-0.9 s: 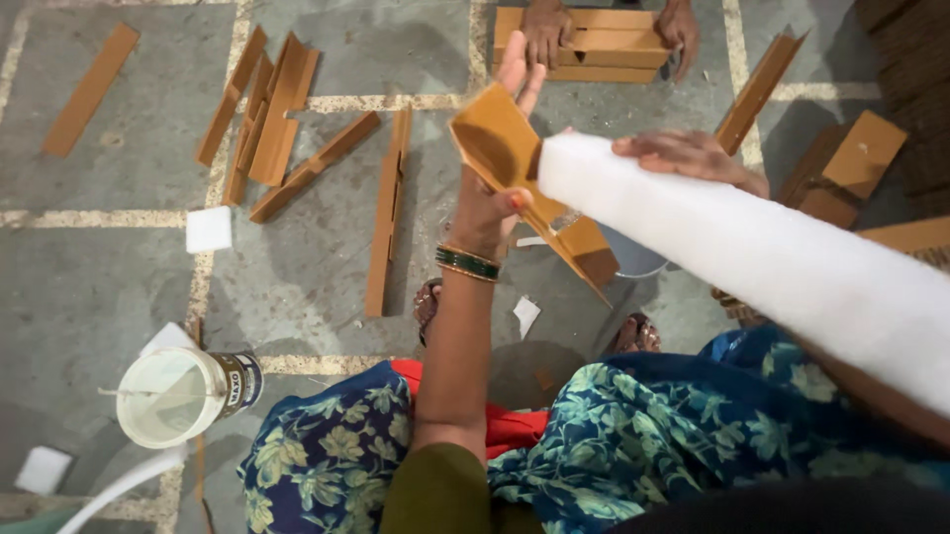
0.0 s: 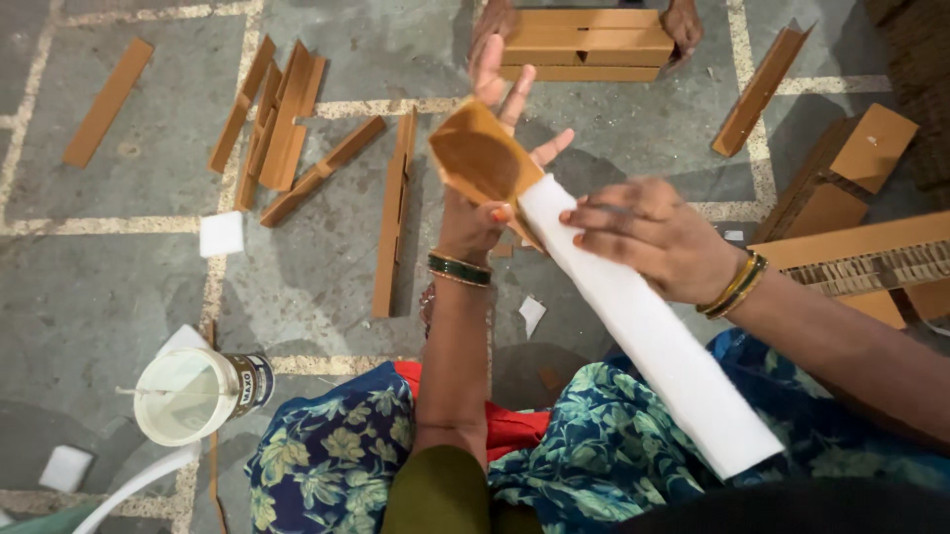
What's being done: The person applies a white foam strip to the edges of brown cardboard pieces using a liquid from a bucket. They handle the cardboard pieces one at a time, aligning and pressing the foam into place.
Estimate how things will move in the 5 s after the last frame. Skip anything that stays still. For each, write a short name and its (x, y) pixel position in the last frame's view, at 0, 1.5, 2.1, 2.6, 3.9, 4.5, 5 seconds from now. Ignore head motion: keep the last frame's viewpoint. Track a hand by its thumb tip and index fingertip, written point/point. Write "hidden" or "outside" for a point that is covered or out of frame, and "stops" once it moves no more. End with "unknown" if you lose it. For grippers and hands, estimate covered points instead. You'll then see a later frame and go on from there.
long white foam strip: (641, 319) (767, 221) (709, 91) (714, 104) (699, 121) (686, 124) (696, 114)
notched brown cardboard angle piece: (497, 171) (532, 200) (533, 192) (536, 185) (497, 205) (457, 215) (429, 208)
left hand: (510, 216)/(495, 71) (543, 235)/(534, 97) (574, 263)/(576, 115) (504, 248)/(526, 80) (455, 254)/(481, 131) (330, 292)/(397, 173) (261, 292)/(313, 179)
right hand: (593, 266)/(580, 242) (652, 145)/(667, 117) (637, 158)/(641, 121) (600, 183)/(602, 146) (585, 210)/(593, 174) (591, 200)/(612, 168) (606, 188)/(627, 162)

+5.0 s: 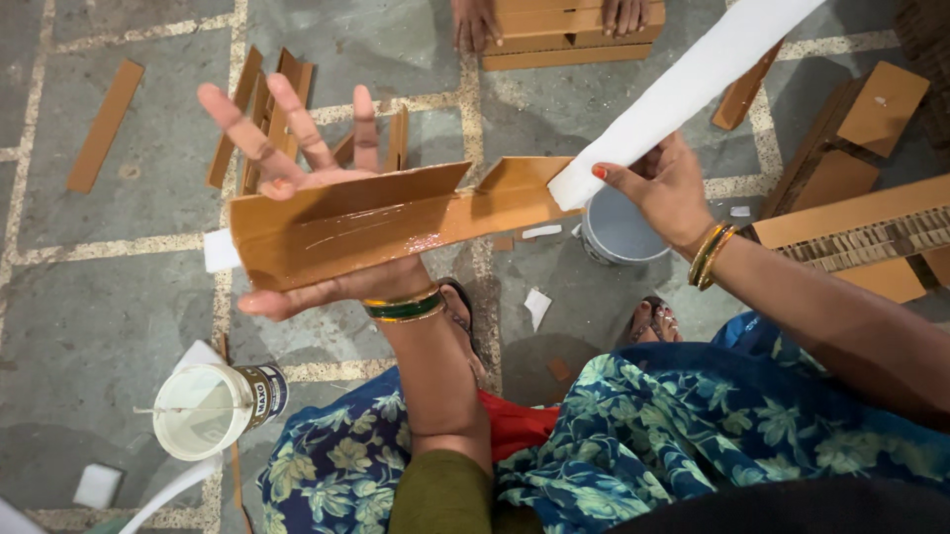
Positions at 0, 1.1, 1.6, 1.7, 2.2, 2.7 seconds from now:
long white foam strip: (692, 83) (799, 119) (857, 109) (873, 114) (853, 145) (832, 150)
notched brown cardboard angle piece: (408, 217) (414, 165) (538, 95) (540, 111) (508, 187) (509, 205)
left hand: (247, 318)/(284, 201) (325, 199)/(308, 123) (562, 99)/(524, 47) (549, 110)/(511, 67) (464, 210)/(449, 173) (453, 231)/(436, 209)
right hand: (603, 170)/(623, 140) (720, 170)/(738, 145) (820, 139)/(834, 124) (830, 145)/(842, 138) (833, 157)/(844, 158) (826, 162)/(836, 148)

